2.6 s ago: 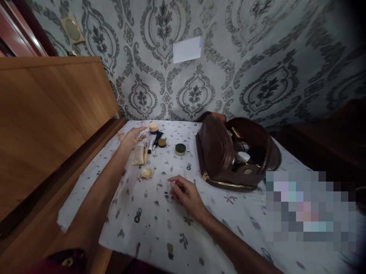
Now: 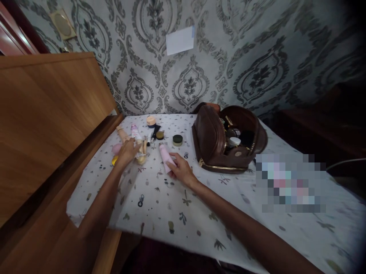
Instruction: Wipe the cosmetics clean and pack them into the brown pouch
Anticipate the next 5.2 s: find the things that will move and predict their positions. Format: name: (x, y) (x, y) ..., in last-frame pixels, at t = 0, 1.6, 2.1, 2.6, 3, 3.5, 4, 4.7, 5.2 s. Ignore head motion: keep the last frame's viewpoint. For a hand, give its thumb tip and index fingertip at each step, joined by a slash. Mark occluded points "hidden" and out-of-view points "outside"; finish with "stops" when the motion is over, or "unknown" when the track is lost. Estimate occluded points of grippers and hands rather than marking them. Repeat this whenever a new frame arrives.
pink tube with silver cap: (166, 158) (173, 153) stops
cream-gold tube with white cap: (139, 151) (171, 180) (172, 171) (171, 180) (177, 173) (187, 160) (185, 178) (188, 169) (188, 170)
white wipe: (137, 142) (151, 169) (158, 150) (159, 150) (168, 151) (194, 183) (177, 162) (181, 170) (180, 172)
left hand: (139, 144)/(136, 142) (170, 149)/(163, 161) (151, 142)/(160, 140) (160, 149)/(157, 145) (170, 155)/(168, 147) (193, 179)/(200, 174) (179, 161)/(183, 155) (185, 170)/(191, 166) (187, 168)/(193, 165)
right hand: (166, 162)/(166, 155) (176, 170)/(169, 180) (176, 165)/(170, 166) (176, 172)/(171, 179) (177, 164)/(173, 172) (191, 156)/(183, 162) (183, 160)/(181, 162) (191, 155)/(184, 160) unknown

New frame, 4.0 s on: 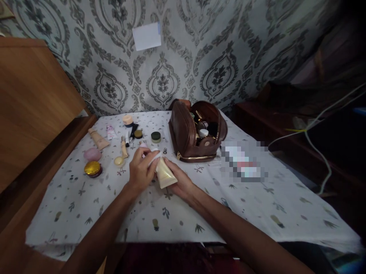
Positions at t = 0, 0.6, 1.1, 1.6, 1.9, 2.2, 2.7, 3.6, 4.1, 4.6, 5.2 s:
cream-gold tube with white cap: (165, 173) (167, 164) (167, 165) (168, 167) (170, 167) (172, 161) (164, 169) (167, 169) (168, 166) (169, 170) (170, 160)
white wipe: (155, 158) (159, 166) (158, 169) (151, 162) (165, 168) (173, 177) (152, 158) (156, 164) (160, 171) (156, 163) (168, 179)
left hand: (156, 158)/(160, 151) (163, 165)/(168, 161) (164, 164)/(169, 160) (156, 155)/(160, 150) (167, 167)/(174, 162) (173, 176)/(182, 172) (155, 156)/(159, 149) (161, 162)/(164, 156) (166, 170)/(170, 165) (161, 160)/(163, 155) (172, 178)/(177, 175)
right hand: (161, 156)/(159, 159) (168, 150)/(162, 156) unknown

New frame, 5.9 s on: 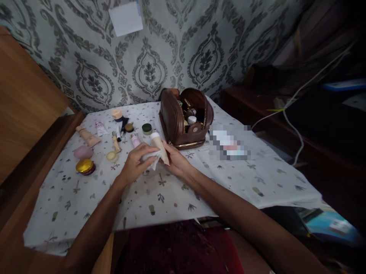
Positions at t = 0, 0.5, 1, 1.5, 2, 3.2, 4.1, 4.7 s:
cream-gold tube with white cap: (161, 149) (156, 158) (152, 159) (161, 148) (167, 148) (205, 103) (193, 113) (187, 118)
white wipe: (153, 158) (138, 148) (135, 161) (161, 163) (163, 172) (180, 121) (178, 122) (176, 123)
left hand: (155, 154)/(158, 148) (141, 143)/(144, 141) (140, 140)/(141, 142) (162, 163)/(166, 158) (162, 172)/(173, 171) (176, 124)/(190, 112) (173, 124)/(184, 115) (174, 125)/(185, 113)
right hand: (159, 141)/(157, 144) (152, 152)/(148, 152) (151, 163)/(145, 151) (161, 139)/(159, 142) (173, 133)/(164, 135) (215, 100)/(220, 94) (186, 112)/(183, 112) (189, 106)/(191, 109)

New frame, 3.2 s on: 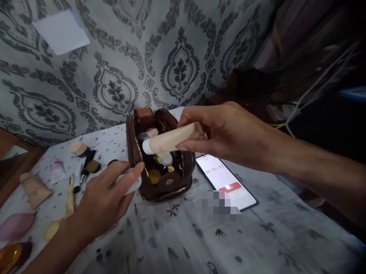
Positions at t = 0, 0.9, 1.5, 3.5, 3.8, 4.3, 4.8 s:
cream-gold tube with white cap: (173, 139) (162, 150) (156, 155) hidden hidden hidden (158, 155)
white wipe: (132, 183) (129, 183) (128, 183) (116, 232) (90, 246) (65, 198) (89, 169)
left hand: (129, 184)/(146, 164) (126, 182)/(141, 166) (128, 184)/(141, 164) (109, 237)/(119, 216) (83, 257)/(95, 232) (65, 202)/(70, 186) (92, 172)/(91, 164)
right hand: (179, 147)/(185, 139) (149, 153)/(145, 153) (150, 146)/(155, 149) unknown

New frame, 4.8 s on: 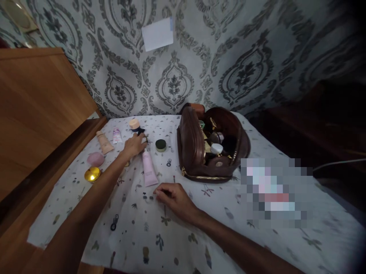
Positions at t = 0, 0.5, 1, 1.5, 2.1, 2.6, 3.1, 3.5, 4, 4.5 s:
white wipe: (144, 140) (152, 150) (165, 167) (153, 172) (147, 178) (147, 180) (150, 178) (142, 182) (151, 179) (145, 184)
round jar with dark green lid: (161, 145) (162, 145) (169, 171) (167, 177) (158, 180) (159, 175) (158, 178) (156, 176) (160, 177) (159, 179)
left hand: (146, 142)/(144, 137) (168, 146)/(165, 139) (174, 167)/(174, 160) (155, 163)/(157, 163) (149, 165)/(149, 173) (147, 168)/(153, 167) (164, 189)/(159, 166) (155, 183)/(155, 168) (163, 190)/(159, 165) (155, 182)/(159, 171)
right hand: (156, 192)/(155, 200) (158, 195)/(156, 202) (166, 180)/(169, 164) (160, 181)/(165, 168) (146, 188)/(152, 175) (159, 173)/(157, 171) (154, 181)/(157, 179) (155, 180)/(157, 178) (156, 178)/(155, 178) (158, 177)/(157, 176)

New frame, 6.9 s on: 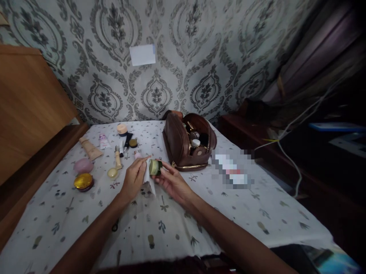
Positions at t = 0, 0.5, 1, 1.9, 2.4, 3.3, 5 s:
white wipe: (149, 176) (157, 188) (147, 192) (152, 174) (153, 179) (178, 160) hidden
round jar with dark green lid: (156, 167) (159, 167) (160, 168) (158, 174) (160, 176) (204, 148) (209, 128)
left hand: (146, 163)/(152, 159) (153, 166)/(157, 173) (151, 166)/(157, 175) (162, 177)/(157, 162) (158, 176)/(156, 173) (183, 150)/(192, 144) (179, 158)/(191, 149)
right hand: (160, 169)/(157, 161) (156, 173)/(160, 159) (153, 176)/(158, 161) (159, 178)/(156, 167) (155, 181)/(156, 173) (201, 153)/(199, 144) (205, 132)/(206, 126)

